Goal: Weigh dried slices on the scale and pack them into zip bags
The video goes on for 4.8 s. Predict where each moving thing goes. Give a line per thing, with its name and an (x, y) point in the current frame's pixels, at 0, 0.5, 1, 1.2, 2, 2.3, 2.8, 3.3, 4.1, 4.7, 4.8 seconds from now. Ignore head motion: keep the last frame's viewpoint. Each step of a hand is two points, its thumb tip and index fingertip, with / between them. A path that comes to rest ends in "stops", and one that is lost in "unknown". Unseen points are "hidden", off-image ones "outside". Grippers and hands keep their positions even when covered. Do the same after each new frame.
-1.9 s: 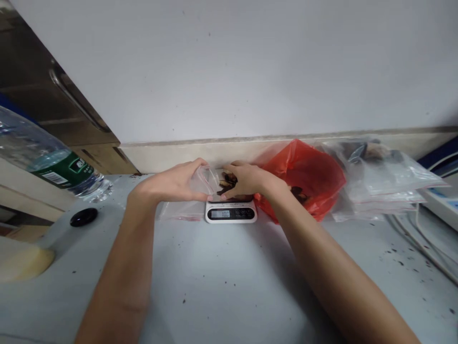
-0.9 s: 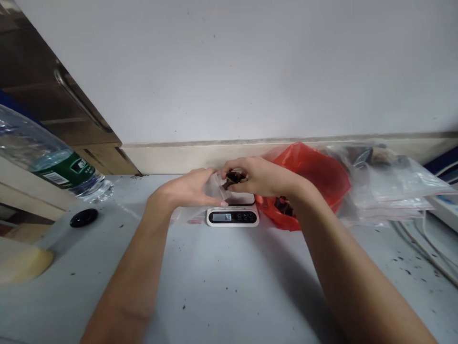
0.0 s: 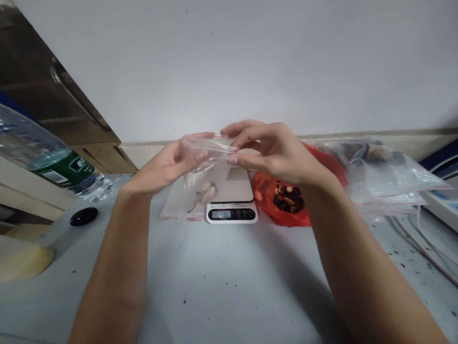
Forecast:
clear zip bag: (204, 177) (237, 172) (238, 175) (238, 182) (236, 186) (231, 179) (234, 176) (258, 174) (383, 158) (369, 162) (374, 160)
bunch of dried slices: (203, 195) (242, 191) (244, 194) (242, 200) (237, 206) (233, 197) (233, 197) (254, 195) hidden hidden hidden
left hand: (219, 152)/(216, 140) (227, 155)/(216, 161) (234, 156)/(226, 168) (237, 161)/(234, 173) (227, 159)/(223, 173) (216, 155)/(213, 168) (215, 153)/(215, 168) (265, 139)/(276, 144) (282, 179)/(283, 186) (284, 184)/(283, 189) (284, 185)/(283, 190)
right hand: (225, 162)/(233, 164) (238, 153)/(257, 152) (248, 163)/(257, 153) (237, 164)/(245, 164) (243, 163)/(249, 171) (252, 163)/(256, 169) (262, 159)/(271, 169) unknown

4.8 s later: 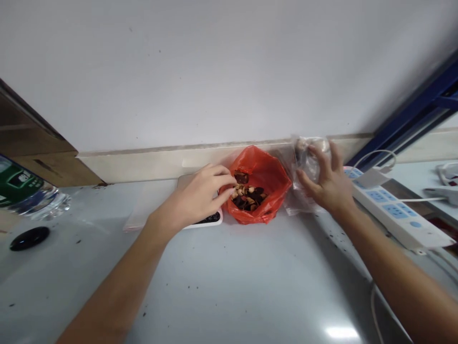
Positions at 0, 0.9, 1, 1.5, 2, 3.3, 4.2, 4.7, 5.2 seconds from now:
red plastic bag: (258, 185) (249, 196) (251, 196) (262, 189) (253, 181) (250, 193) stops
left hand: (234, 189)/(237, 193) (224, 187)/(228, 195) (224, 187)/(228, 195) (253, 192)/(262, 194) (281, 200)/(274, 196) (222, 187)/(223, 196) (215, 188)/(218, 195) stops
right hand: (293, 171)/(298, 148) (258, 187)/(254, 192) (259, 182)/(253, 184) (282, 164)/(287, 148) (298, 166)/(304, 149) (245, 193)/(246, 196) (234, 201)/(237, 202) (235, 203)/(238, 204) (238, 200)/(238, 200)

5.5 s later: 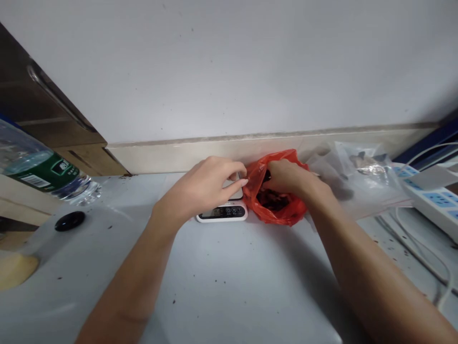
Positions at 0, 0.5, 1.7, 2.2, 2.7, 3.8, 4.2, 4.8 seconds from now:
bunch of dried slices: hidden hidden (290, 168) (284, 170) hidden (216, 184) stops
left hand: (241, 180)/(244, 187) (240, 181)/(243, 187) (225, 183)/(227, 178) (223, 190)/(231, 183) (219, 188)/(224, 180) (180, 225)/(187, 207) (177, 222)/(183, 209) (172, 208)/(183, 204)
right hand: (267, 187)/(266, 189) (264, 183)/(262, 188) (293, 170)/(286, 178) (282, 175)/(274, 178) unknown

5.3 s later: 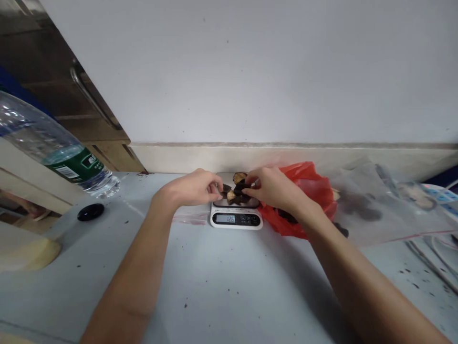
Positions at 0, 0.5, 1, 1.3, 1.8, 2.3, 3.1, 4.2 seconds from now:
dark dried slice: (242, 189) (258, 171) (283, 184) (298, 193) hidden hidden hidden hidden
clear zip bag: hidden (189, 204) (196, 194) (199, 188) (202, 181) (217, 178) (218, 175) (215, 190)
left hand: (216, 197)/(220, 198) (191, 215)/(197, 208) (187, 195)/(196, 191) (195, 188)/(200, 183) (202, 180)/(199, 174) (217, 175)/(209, 165) (233, 192)/(224, 170) (225, 204)/(219, 186)
right hand: (247, 189)/(245, 191) (263, 171)/(263, 175) unknown

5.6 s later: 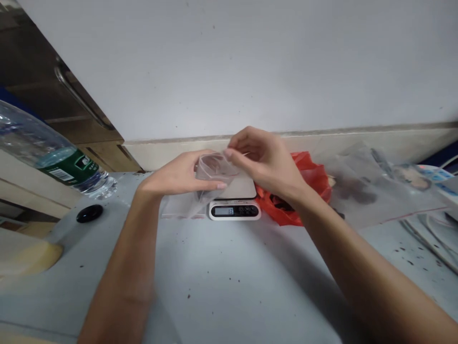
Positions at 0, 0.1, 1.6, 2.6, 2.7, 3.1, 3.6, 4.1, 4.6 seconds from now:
bunch of dried slices: (205, 188) (205, 188) (228, 194) (244, 173) (243, 172) (219, 178) (237, 187) (253, 199) (250, 191)
clear zip bag: (211, 177) (210, 177) (227, 174) (240, 151) (240, 151) (226, 156) (240, 169) (246, 183) (245, 176)
left hand: (229, 186)/(227, 162) (226, 183)/(223, 160) (226, 153)/(224, 154) (234, 127)/(212, 138) (230, 122)/(208, 135) (220, 113)/(202, 133) (241, 131)/(226, 149) (252, 153)/(250, 163) (240, 150)/(231, 164)
right hand: (223, 156)/(229, 155) (229, 153)/(229, 155) (237, 161)/(264, 160) (252, 171)/(256, 152) (251, 170)/(255, 159) (255, 159)/(246, 143) (250, 156)/(261, 160) (244, 160)/(258, 166) (246, 159)/(264, 168)

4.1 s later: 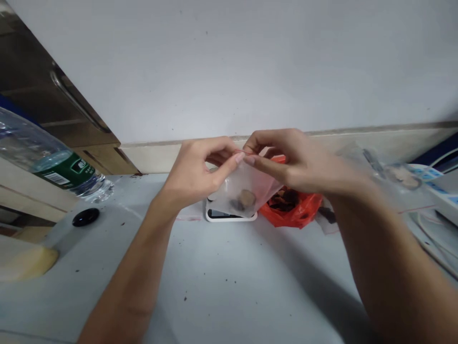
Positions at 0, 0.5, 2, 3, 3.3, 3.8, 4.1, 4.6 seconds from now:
red plastic bag: (291, 202) (291, 202) (291, 202) (293, 186) (282, 185) (281, 183) (284, 180) (286, 187)
pile of filled zip bags: (390, 178) (390, 178) (390, 178) (390, 184) (376, 180) (379, 176) stops
bunch of dried slices: (243, 201) (240, 193) (264, 200) hidden hidden hidden hidden hidden
clear zip bag: (239, 184) (237, 178) (269, 186) (373, 168) (382, 168) stops
left hand: (245, 155)/(244, 165) (233, 153)/(225, 166) (289, 140)/(290, 148) (293, 221)/(291, 215) (278, 213)/(278, 226) (274, 212)/(273, 222) (277, 201)/(278, 212) (282, 213)/(280, 226)

